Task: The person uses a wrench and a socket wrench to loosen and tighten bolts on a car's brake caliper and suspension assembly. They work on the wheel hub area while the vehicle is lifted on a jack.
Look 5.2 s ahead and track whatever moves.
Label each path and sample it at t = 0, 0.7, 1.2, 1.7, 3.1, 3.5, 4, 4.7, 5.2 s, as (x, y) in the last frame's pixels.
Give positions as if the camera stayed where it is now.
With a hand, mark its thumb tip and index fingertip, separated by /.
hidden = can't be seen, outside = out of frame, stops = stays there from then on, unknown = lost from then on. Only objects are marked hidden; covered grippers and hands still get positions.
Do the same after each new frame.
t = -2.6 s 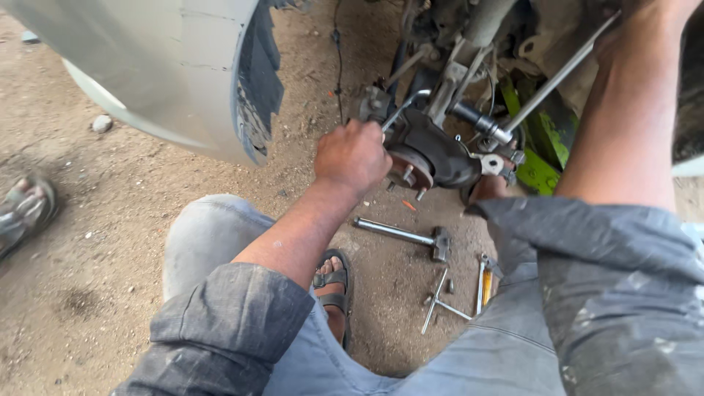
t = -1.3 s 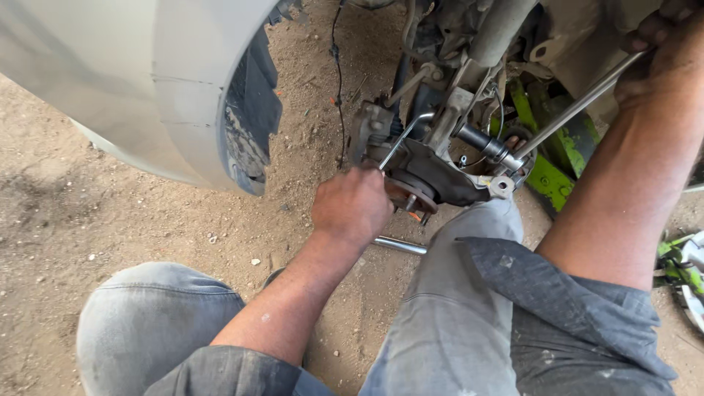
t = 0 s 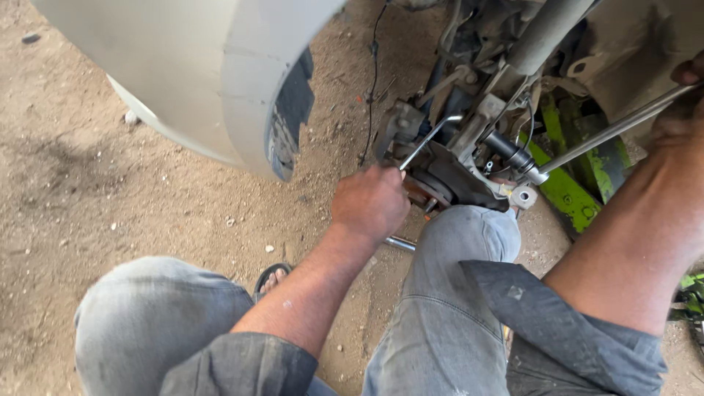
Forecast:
long-handled socket wrench: hidden (544, 203) (540, 221) (596, 141) (567, 135) (576, 145) (543, 191) (537, 209) (556, 124)
offset ring wrench: (414, 154) (421, 156) (422, 151) (422, 147) (422, 151) (419, 155) (421, 145) stops
left hand: (398, 190)/(391, 192) (407, 190)/(399, 188) (403, 185)/(399, 192) (405, 189)/(393, 196) (405, 182)/(397, 196) (401, 191)/(397, 190) (407, 191)/(399, 183) (410, 185)/(398, 190) (412, 182)/(401, 188)

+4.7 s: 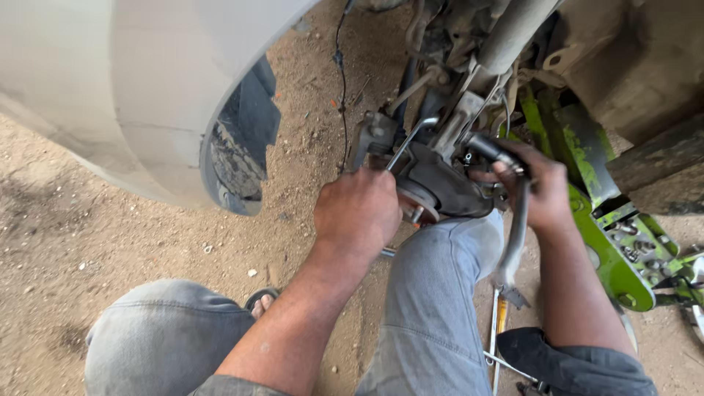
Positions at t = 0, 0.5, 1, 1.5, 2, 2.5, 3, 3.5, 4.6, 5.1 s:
long-handled socket wrench: (519, 209) (532, 118) (548, 120) (532, 124) (546, 133) (556, 135) (559, 190) (511, 227) (564, 120) (563, 138)
left hand: (385, 198)/(375, 204) (387, 196)/(377, 202) (389, 202)/(377, 203) (390, 192)/(381, 195) (398, 194)/(387, 184) (386, 205)/(379, 197) (376, 195)/(377, 196) (386, 198)/(379, 197) (383, 196)/(374, 200) (385, 203)/(380, 199)
right hand: (496, 168)/(501, 147) (507, 137)/(493, 140) (590, 85)/(576, 86) (555, 77)/(545, 77) (616, 80)/(561, 78) outside/(631, 12) (691, 193)/(614, 186) (474, 279)/(487, 228) (489, 157)/(482, 142) outside/(642, 86)

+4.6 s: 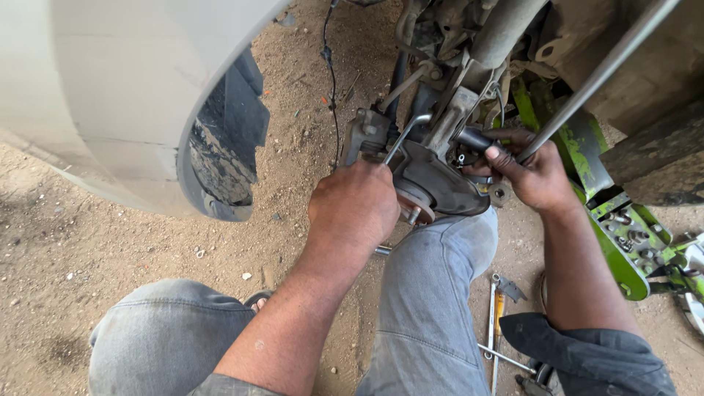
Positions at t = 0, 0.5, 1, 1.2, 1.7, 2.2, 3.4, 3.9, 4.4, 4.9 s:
long-handled socket wrench: (567, 110) (567, 129) (523, 209) (498, 219) (498, 213) (554, 99) (563, 121) (514, 210) (507, 228) (577, 179)
left hand: (381, 192)/(371, 196) (384, 199)/(378, 195) (378, 196)/(373, 191) (380, 192)/(374, 193) (380, 191)/(372, 194) (381, 186)/(371, 191) (385, 183)/(378, 192) (388, 174)/(377, 191) (391, 177)/(376, 197) (389, 181)/(374, 194)
right hand: (489, 149)/(482, 134) outside/(650, 72) (494, 242)/(524, 258) (462, 331)/(441, 302) (481, 156)/(489, 129) (506, 135)/(494, 141) outside/(663, 8) (525, 288)/(509, 277) (488, 198)/(507, 145) (533, 161)/(531, 149)

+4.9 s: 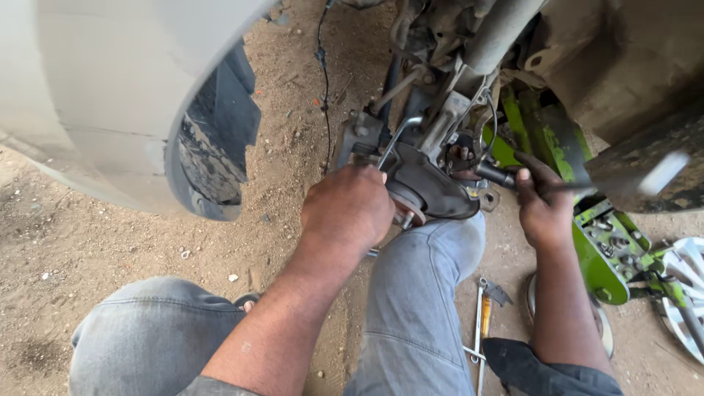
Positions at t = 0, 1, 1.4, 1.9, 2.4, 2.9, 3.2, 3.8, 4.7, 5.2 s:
long-handled socket wrench: (561, 187) (531, 119) (549, 120) (561, 123) (493, 219) (490, 236) (515, 221) (533, 136) (554, 110) (535, 217)
left hand: (379, 186)/(364, 200) (369, 198)/(364, 193) (371, 197)/(364, 195) (373, 198)/(365, 197) (371, 198)/(361, 200) (366, 187)/(366, 196) (369, 186)/(367, 195) (376, 191)/(367, 195) (387, 204)/(371, 194) (378, 181)/(373, 192)
right hand: (519, 168)/(517, 157) (501, 124)/(499, 143) (533, 105)/(539, 106) outside/(652, 37) (485, 291)/(477, 282) (490, 222)/(521, 168) (484, 166)/(492, 147) (505, 134)/(494, 150) (693, 29)/(626, 23) (601, 280)/(546, 285)

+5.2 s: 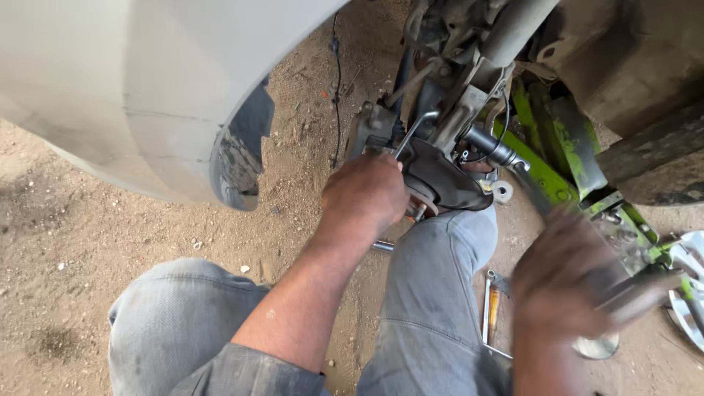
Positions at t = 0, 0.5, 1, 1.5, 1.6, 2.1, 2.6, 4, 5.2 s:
long-handled socket wrench: (544, 207) (506, 225) (539, 212) (563, 121) (543, 121) (563, 119) (565, 123) (513, 224) (556, 119)
left hand: (393, 171)/(386, 183) (391, 181)/(381, 184) (394, 178)/(384, 181) (397, 179)/(388, 182) (396, 174)/(393, 178) (391, 180)/(387, 184) (379, 189)/(382, 183) (387, 180)/(384, 182) (388, 175)/(381, 182)
right hand: (608, 265)/(555, 272) (506, 182)/(518, 142) (500, 155)/(503, 135) (515, 137)/(502, 138) (511, 140)/(499, 145) (629, 62)/(613, 64) (661, 5)/(658, 16) (489, 167)/(496, 139) (506, 142)/(541, 113)

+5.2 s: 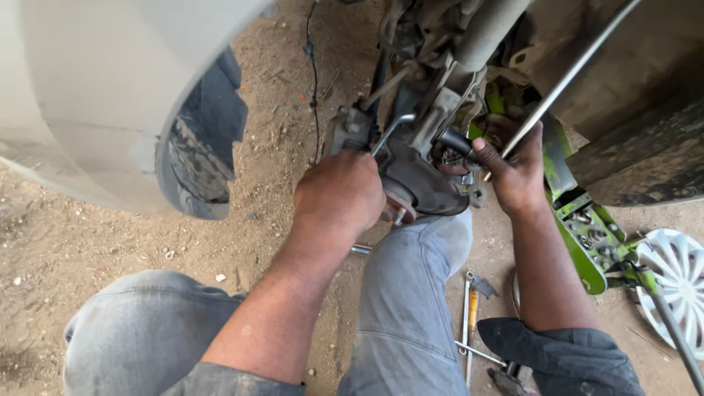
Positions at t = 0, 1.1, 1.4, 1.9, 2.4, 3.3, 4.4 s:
long-handled socket wrench: (533, 117) (563, 119) (487, 200) (486, 218) (524, 108) (549, 101) (481, 220)
left hand: (367, 176)/(361, 183) (362, 196)/(353, 190) (366, 183)/(360, 192) (366, 176)/(361, 186) (376, 189)/(358, 189) (369, 185)/(357, 184) (370, 180)/(361, 192)
right hand: (486, 140)/(519, 110) outside/(657, 60) (473, 301)/(457, 291) (463, 160)/(466, 131) (485, 134)/(481, 135) (619, 11)/(595, 29) (470, 158)/(475, 138)

